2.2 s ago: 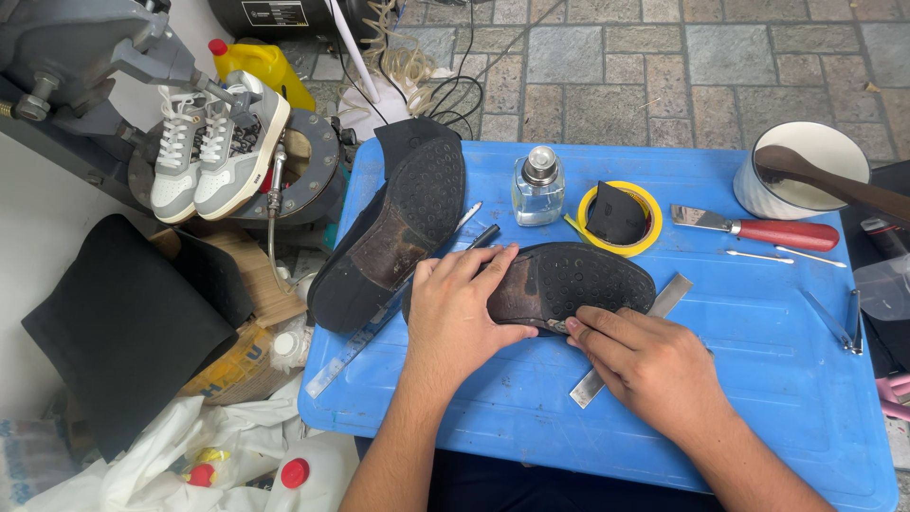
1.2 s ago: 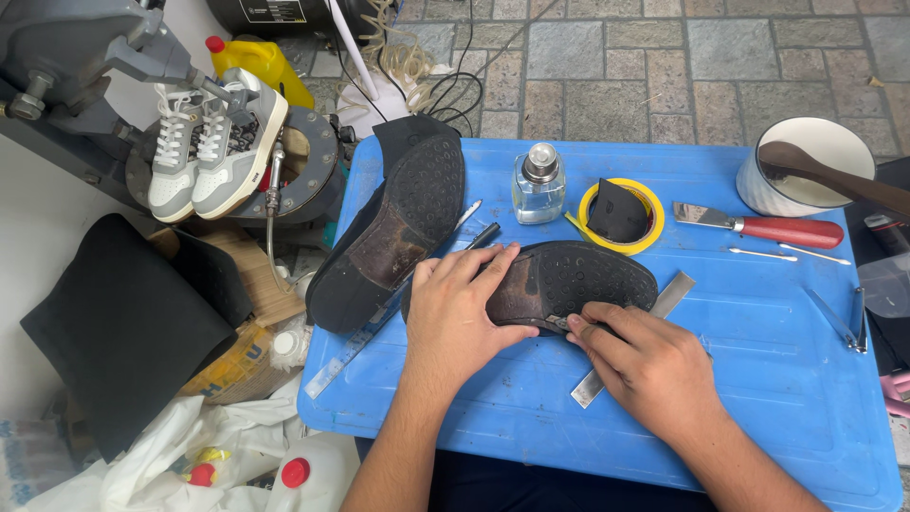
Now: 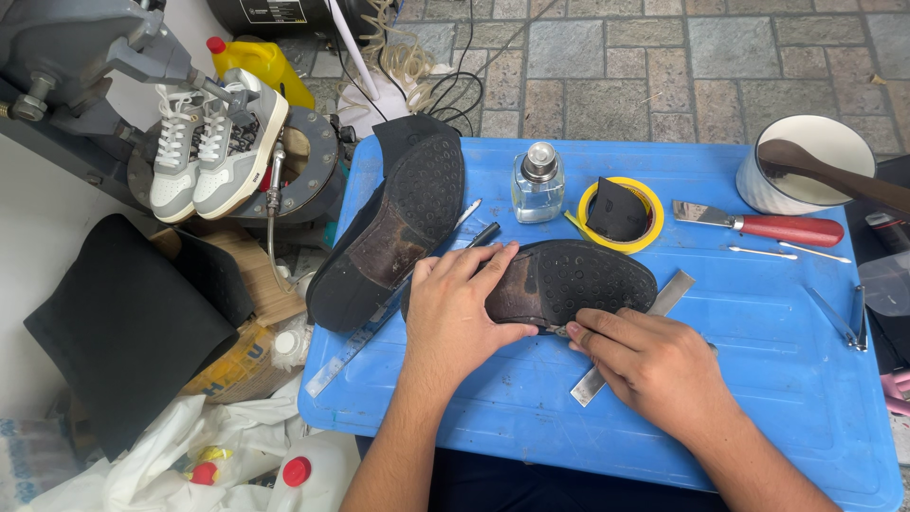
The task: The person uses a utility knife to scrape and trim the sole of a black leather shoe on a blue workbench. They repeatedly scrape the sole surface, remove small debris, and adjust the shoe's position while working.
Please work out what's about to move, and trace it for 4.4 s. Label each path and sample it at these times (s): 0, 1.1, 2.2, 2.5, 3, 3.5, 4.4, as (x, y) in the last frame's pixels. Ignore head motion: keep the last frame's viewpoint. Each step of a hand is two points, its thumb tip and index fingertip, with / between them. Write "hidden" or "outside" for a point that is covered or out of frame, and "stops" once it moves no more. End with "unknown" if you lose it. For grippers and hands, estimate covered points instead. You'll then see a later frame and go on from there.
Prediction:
red and grey utility knife: (562, 330) (632, 317) (637, 319) (637, 319) (636, 351) (716, 349) (611, 396)
left hand: (535, 341)/(513, 245) (547, 336)/(558, 319) (548, 323)/(548, 323) (538, 325)/(538, 309) (536, 336)/(526, 248) (537, 334)/(518, 249) (537, 333)/(516, 249)
right hand: (581, 351)/(575, 330) (590, 331)/(606, 302) (594, 331)/(607, 300) (601, 330)/(609, 298) (656, 347)/(640, 311) (682, 351)/(652, 324) (564, 348)/(580, 348)

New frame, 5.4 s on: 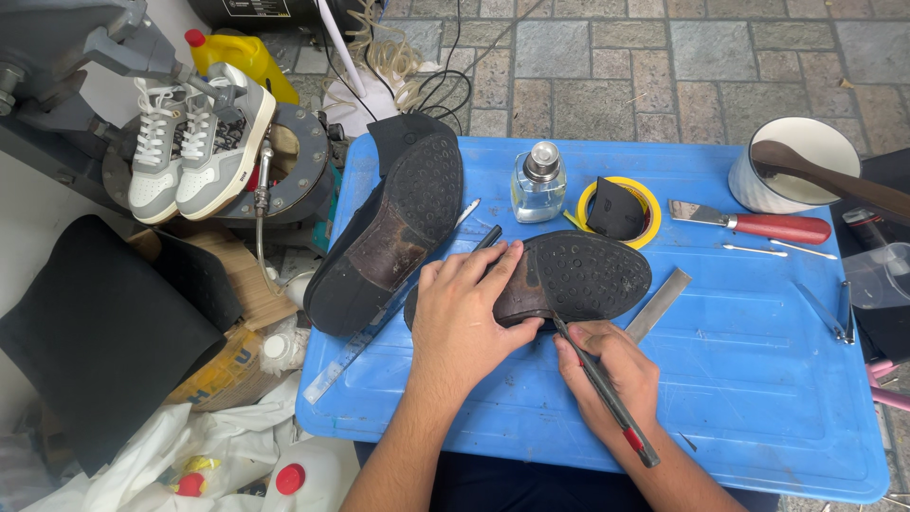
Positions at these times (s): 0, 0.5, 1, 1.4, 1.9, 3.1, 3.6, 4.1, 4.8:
red and grey utility knife: (606, 390) (609, 389) (602, 391) (604, 394) (611, 396) (629, 380) (637, 367) (649, 374) (630, 377)
left hand: (536, 327)/(516, 243) (537, 325)/(517, 243) (536, 328)/(518, 243) (536, 329)/(517, 243) (537, 328)/(518, 242) (553, 312)/(552, 302) (551, 292)/(555, 284) (556, 263)/(549, 261) (547, 349)/(549, 240)
right hand: (558, 342)/(576, 339) (560, 341)/(579, 341) (558, 344)/(576, 341) (557, 346)/(578, 348) (564, 349)/(583, 351) (600, 347)/(593, 325) (606, 337)/(599, 312) (620, 344)/(614, 321) (653, 372)/(633, 339)

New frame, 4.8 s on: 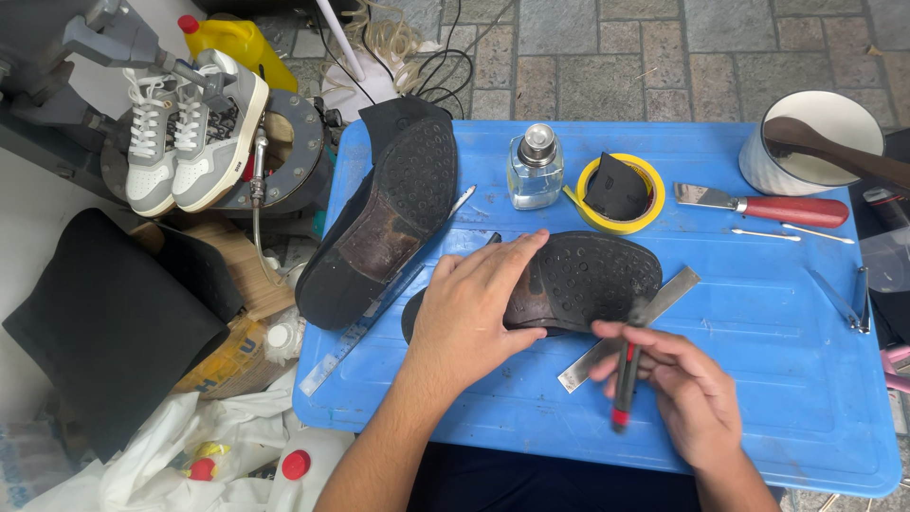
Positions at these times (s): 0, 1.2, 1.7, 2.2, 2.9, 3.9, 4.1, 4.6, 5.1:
red and grey utility knife: (627, 370) (603, 395) (599, 394) (597, 393) (595, 393) (585, 393) (585, 393) (592, 391) (663, 342)
left hand: (541, 342)/(540, 231) (542, 338)/(527, 235) (543, 338)/(528, 234) (542, 338)/(528, 236) (543, 340)/(528, 236) (544, 338)/(527, 237) (543, 341)/(529, 238) (543, 338)/(529, 234) (550, 334)/(552, 320)
right hand: (651, 364)/(630, 330) (598, 375)/(584, 350) (593, 371)/(578, 351) (591, 370)/(576, 352) (587, 370)/(574, 351) (581, 370)/(571, 348) (579, 372)/(570, 349) (587, 368)/(575, 346) (661, 315)/(658, 284)

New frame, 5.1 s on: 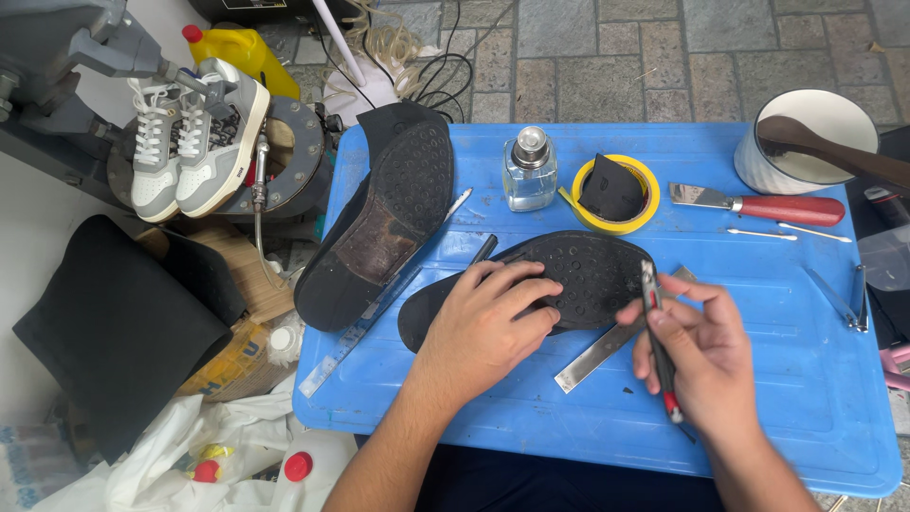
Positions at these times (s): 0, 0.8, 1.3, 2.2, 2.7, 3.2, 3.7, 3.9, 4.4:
black leather shoe with trimmed sole: (528, 289) (528, 273) (533, 282) (543, 300) (541, 302) (542, 296) (535, 290) (529, 286) (527, 287)
red and grey utility knife: (661, 343) (679, 291) (685, 301) (691, 303) (689, 304) (683, 300) (672, 297) (664, 300) (662, 290)
left hand: (547, 336)/(549, 321) (513, 307)/(519, 240) (520, 324)/(517, 239) (532, 342)/(514, 306) (536, 344)/(517, 306) (535, 303)/(522, 275) (529, 258)/(518, 249) (529, 256)/(519, 250) (525, 251)/(518, 248)
right hand: (659, 315)/(656, 284) (649, 297)/(657, 257) (671, 285)/(660, 267) (639, 311)/(670, 228) (637, 312)/(661, 234) (639, 299)/(667, 234) (671, 283)/(683, 245) (662, 284)/(664, 252) (680, 289)/(671, 233)

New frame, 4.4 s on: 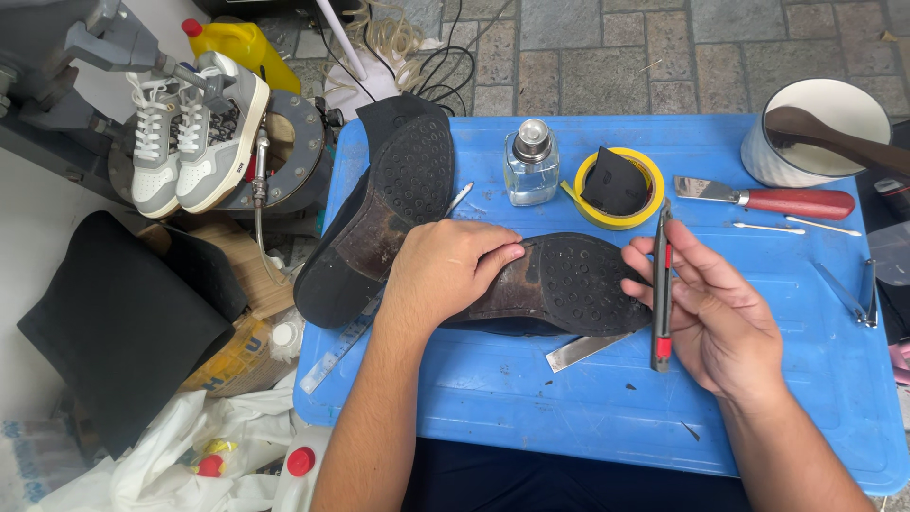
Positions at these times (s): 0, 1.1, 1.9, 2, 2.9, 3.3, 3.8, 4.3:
black leather shoe with trimmed sole: (526, 284) (525, 308) (530, 306) (531, 307) (539, 298) (534, 303) stops
red and grey utility knife: (663, 287) (637, 323) (635, 325) (635, 325) (606, 360) (594, 358) stops
left hand: (524, 249)/(517, 245) (523, 290)/(519, 271) (522, 285)/(519, 271) (523, 285)/(519, 271) (523, 277)/(521, 261) (521, 288)/(518, 263) stops
right hand: (681, 286)/(671, 229) (603, 309)/(598, 289) (598, 310)/(589, 296) (598, 311)/(589, 297) (568, 326)/(590, 316) (554, 323)/(576, 317) (551, 324)/(574, 319) (549, 329)/(571, 325)

